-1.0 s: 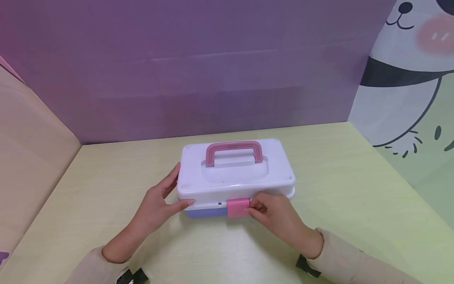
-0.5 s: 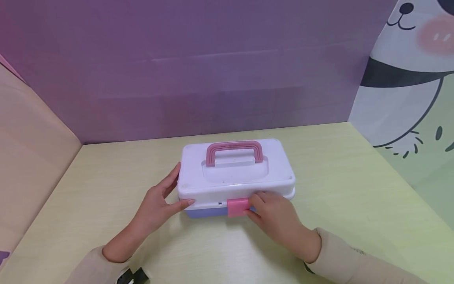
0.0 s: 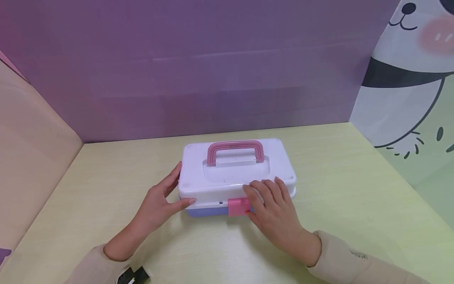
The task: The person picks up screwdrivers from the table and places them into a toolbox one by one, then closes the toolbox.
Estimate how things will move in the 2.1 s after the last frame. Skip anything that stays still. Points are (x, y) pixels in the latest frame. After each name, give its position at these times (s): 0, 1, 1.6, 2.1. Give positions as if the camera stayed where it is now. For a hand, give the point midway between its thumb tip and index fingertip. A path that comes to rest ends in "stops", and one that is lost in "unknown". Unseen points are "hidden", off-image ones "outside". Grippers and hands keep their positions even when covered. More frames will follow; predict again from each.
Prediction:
right hand: (240, 197) (242, 193) (242, 189) (244, 186)

